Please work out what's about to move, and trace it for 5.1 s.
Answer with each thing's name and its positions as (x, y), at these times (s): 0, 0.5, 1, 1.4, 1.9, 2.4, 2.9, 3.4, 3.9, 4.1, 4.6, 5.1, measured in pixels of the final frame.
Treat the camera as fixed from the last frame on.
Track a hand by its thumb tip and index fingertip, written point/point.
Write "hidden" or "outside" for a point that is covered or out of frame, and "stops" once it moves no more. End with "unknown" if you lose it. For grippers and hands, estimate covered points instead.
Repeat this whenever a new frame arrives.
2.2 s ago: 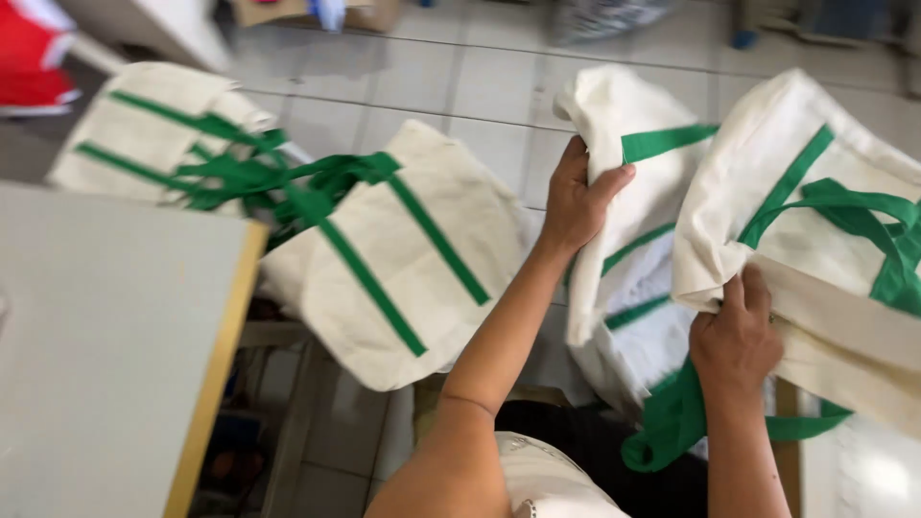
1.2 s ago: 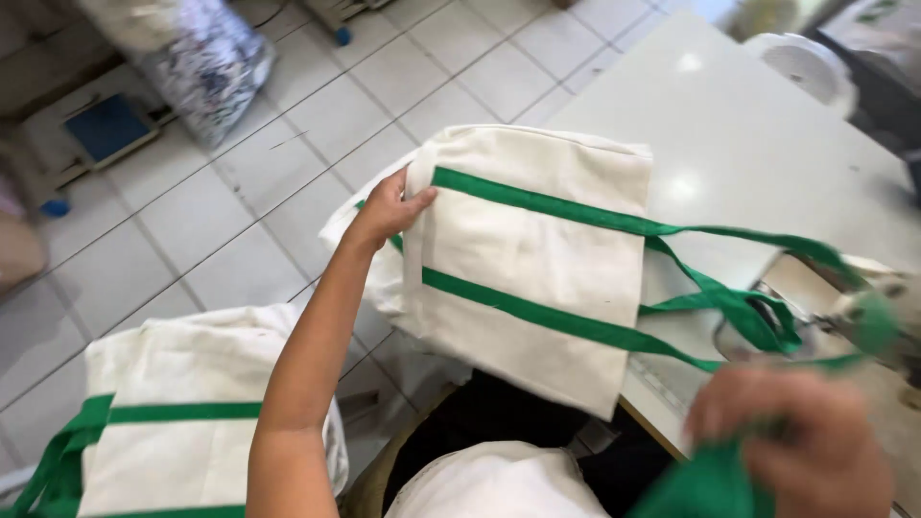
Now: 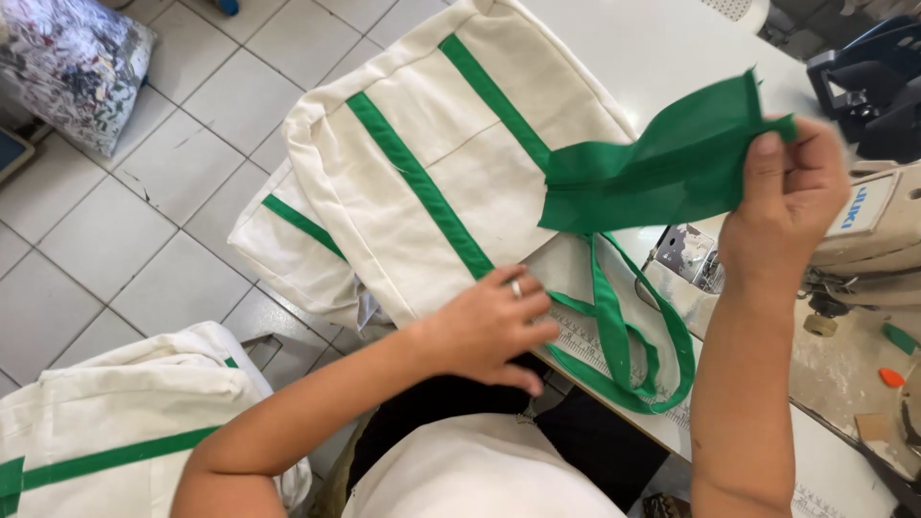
white tote bag with green handles: (453, 165) (481, 184) (470, 152) (452, 167) (439, 185) (440, 183) (442, 170) (444, 165) (425, 158) (433, 161) (424, 166) (420, 170)
green fabric zipper panel: (662, 165) (850, 192) (506, 220) (526, 230) (516, 251) (534, 239) (529, 235) (532, 230) (511, 219) (509, 251) (508, 245) (510, 237)
left hand: (543, 398)/(545, 331) (422, 75)/(451, 97) (353, 116)/(286, 85) (468, 303)/(473, 280) (447, 348)/(448, 336) (488, 274)/(505, 259) (461, 257)/(506, 241) (447, 314)/(512, 238) (470, 162)/(510, 149) (524, 226)/(547, 210) (486, 266)/(516, 199) (476, 298)/(529, 230)
right hand: (769, 133)/(765, 135) (898, 231)/(895, 199) (576, 171)/(569, 168) (591, 168)/(586, 169) (577, 186)/(578, 181) (567, 189)/(580, 156) (577, 163)/(586, 158) (545, 256)/(543, 221) (540, 269)/(539, 230) (541, 272)/(542, 231) (558, 258)/(591, 189) (545, 271)/(548, 215)

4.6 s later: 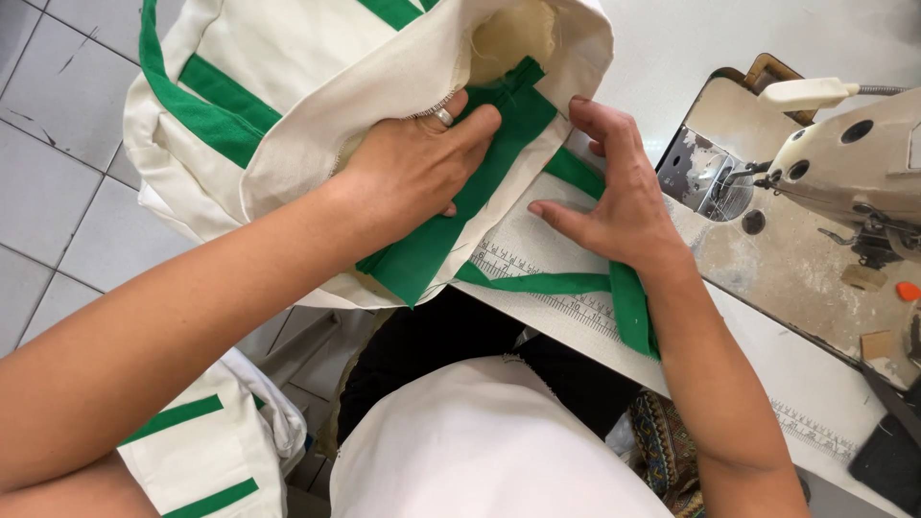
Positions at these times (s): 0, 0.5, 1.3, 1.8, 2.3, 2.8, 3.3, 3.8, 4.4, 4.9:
white tote bag with green handles: (338, 94) (335, 99) (352, 93) (358, 76) (352, 88) (345, 94) (349, 94) (355, 104) (357, 114) (344, 113)
green fabric zipper panel: (472, 187) (472, 178) (471, 186) (472, 188) (469, 193) (472, 199) (474, 196) (474, 190) (474, 161) (467, 159)
left hand: (448, 215)/(476, 124) (439, 259)/(496, 169) (438, 263)/(501, 142) (435, 269)/(521, 121) (433, 265)/(523, 123) (430, 266)/(534, 119) (440, 262)/(523, 103) (448, 256)/(538, 126) (414, 249)/(464, 196) (420, 264)/(444, 212)
right hand: (535, 208)/(575, 109) (519, 223)/(519, 146) (523, 223)/(556, 112) (526, 220)/(537, 126) (523, 218)/(537, 122) (518, 209)/(533, 120) (526, 199)/(546, 117) (518, 201)/(525, 127) stops

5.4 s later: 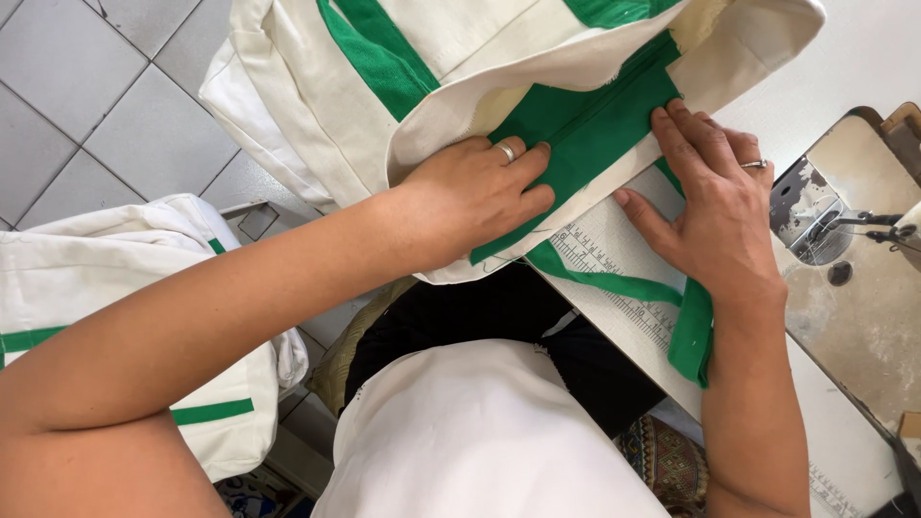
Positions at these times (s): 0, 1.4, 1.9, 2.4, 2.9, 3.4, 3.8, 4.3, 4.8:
white tote bag with green handles: (482, 58) (462, 67) (457, 78) (466, 79) (467, 76) (512, 45) (555, 9) (556, 41) (521, 103)
green fabric zipper panel: (576, 144) (582, 138) (588, 136) (595, 134) (590, 141) (552, 186) (580, 171) (576, 222) (601, 234)
left hand: (459, 228)/(518, 197) (470, 189)/(477, 209) (506, 199)/(512, 190) (500, 191)/(513, 188) (489, 217)/(494, 209) (622, 147)/(653, 99) (631, 151)/(687, 107) (623, 201)/(684, 165) (579, 266)/(611, 232)
right hand: (619, 194)/(655, 114) (619, 194)/(655, 113) (616, 190)/(653, 110) (618, 192)/(653, 114) (619, 194)/(656, 113) (625, 195)/(667, 111) (698, 168)/(727, 99) (647, 231)/(682, 177) (864, 400)/(882, 382)

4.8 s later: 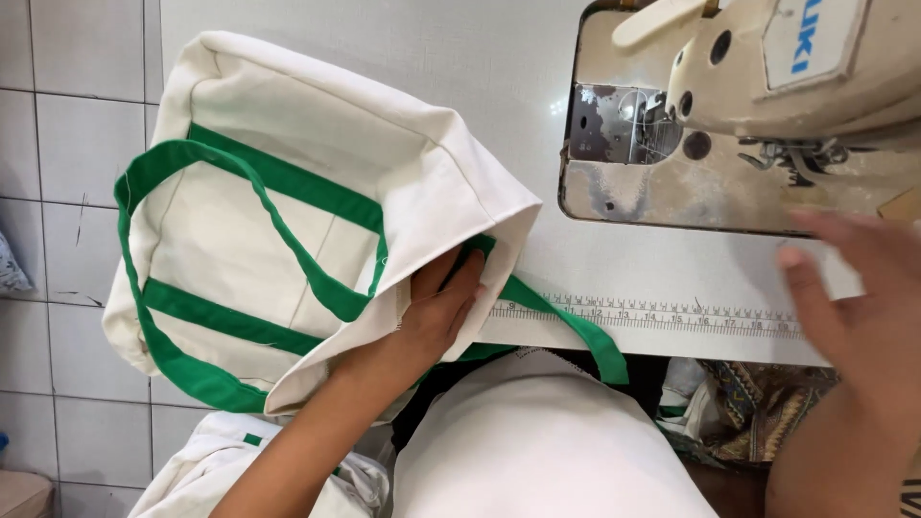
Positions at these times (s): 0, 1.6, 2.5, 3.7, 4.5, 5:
white tote bag with green handles: (317, 223) (319, 220) (313, 209) (328, 238) (301, 239) (329, 258)
green fabric zipper panel: (468, 259) (461, 269) (464, 251) hidden (437, 288) (477, 296)
orange tailor's chalk: hidden hidden hidden hidden (562, 231) (740, 232)
left hand: (470, 297)/(474, 252) (419, 299)/(446, 264) (428, 301)/(464, 269) (425, 238)/(438, 205) (465, 314)/(468, 261) (499, 364)/(505, 310)
right hand: (790, 247)/(798, 217) outside (917, 174)/(916, 162) (522, 218)/(538, 227) (515, 230)/(507, 219) (484, 266)/(489, 249)

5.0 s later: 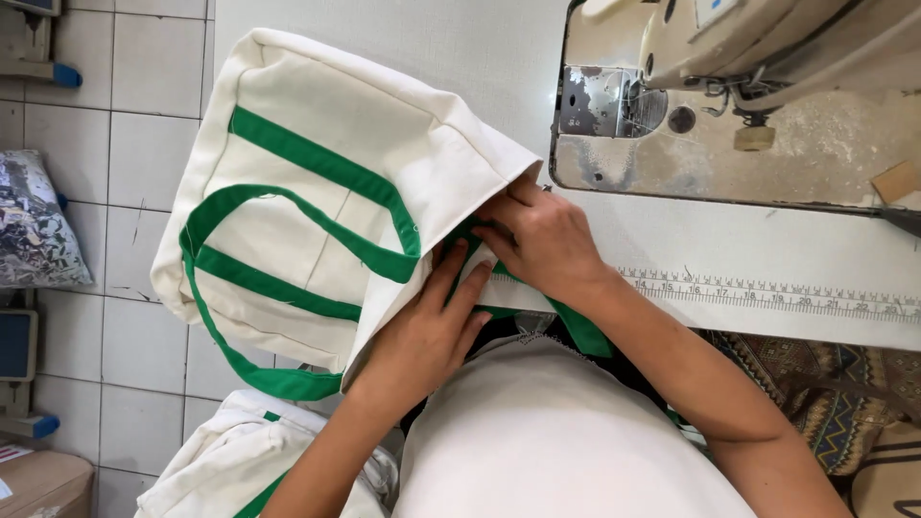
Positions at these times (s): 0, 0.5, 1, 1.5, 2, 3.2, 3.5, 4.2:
white tote bag with green handles: (338, 209) (315, 228) (320, 222) (350, 202) (373, 185) (377, 183) (374, 180) (342, 192)
green fabric zipper panel: (468, 245) (786, 174) stops
orange tailor's chalk: (721, 191) (904, 193) (522, 172) (533, 139) (533, 147) hidden hidden hidden
left hand: (488, 311)/(492, 256) (449, 310)/(450, 264) (414, 271)/(428, 256) (476, 248)/(485, 241) (461, 264)/(482, 247) (470, 249)/(468, 216) (450, 236)/(449, 198) (483, 251)/(473, 239)
right hand: (480, 229)/(485, 212) (840, 166)/(888, 142) (491, 181)/(473, 185) (514, 139)/(501, 162) (521, 141)/(525, 171) (489, 181)/(508, 170) (482, 179)/(506, 164) (499, 177)/(498, 169)

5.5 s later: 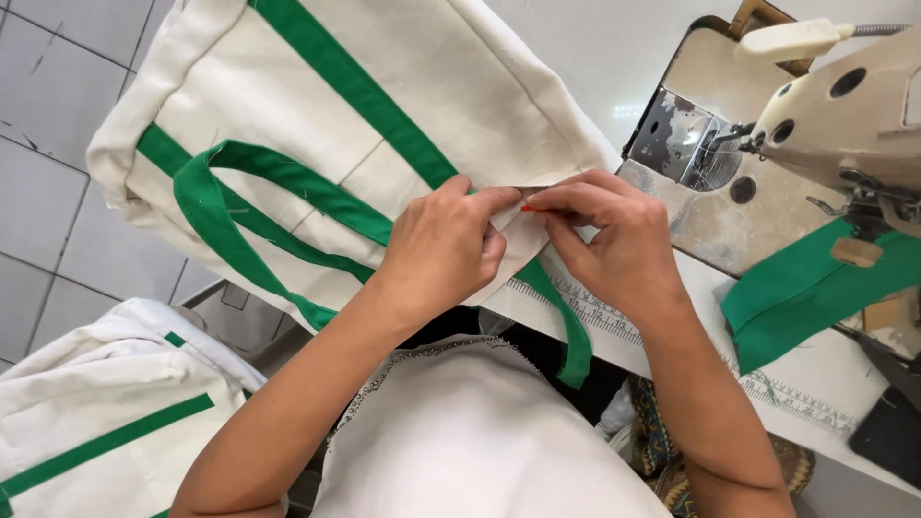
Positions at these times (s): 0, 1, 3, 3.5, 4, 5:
white tote bag with green handles: (360, 144) (358, 133) outside outside outside (373, 141)
orange tailor's chalk: (531, 209) (653, 268) outside stops
left hand: (483, 229)/(518, 197) (484, 227)/(519, 191) (593, 252)/(619, 225) unknown
right hand: (543, 210)/(532, 201) (669, 275)/(660, 272) outside outside outside (590, 175)/(594, 178)

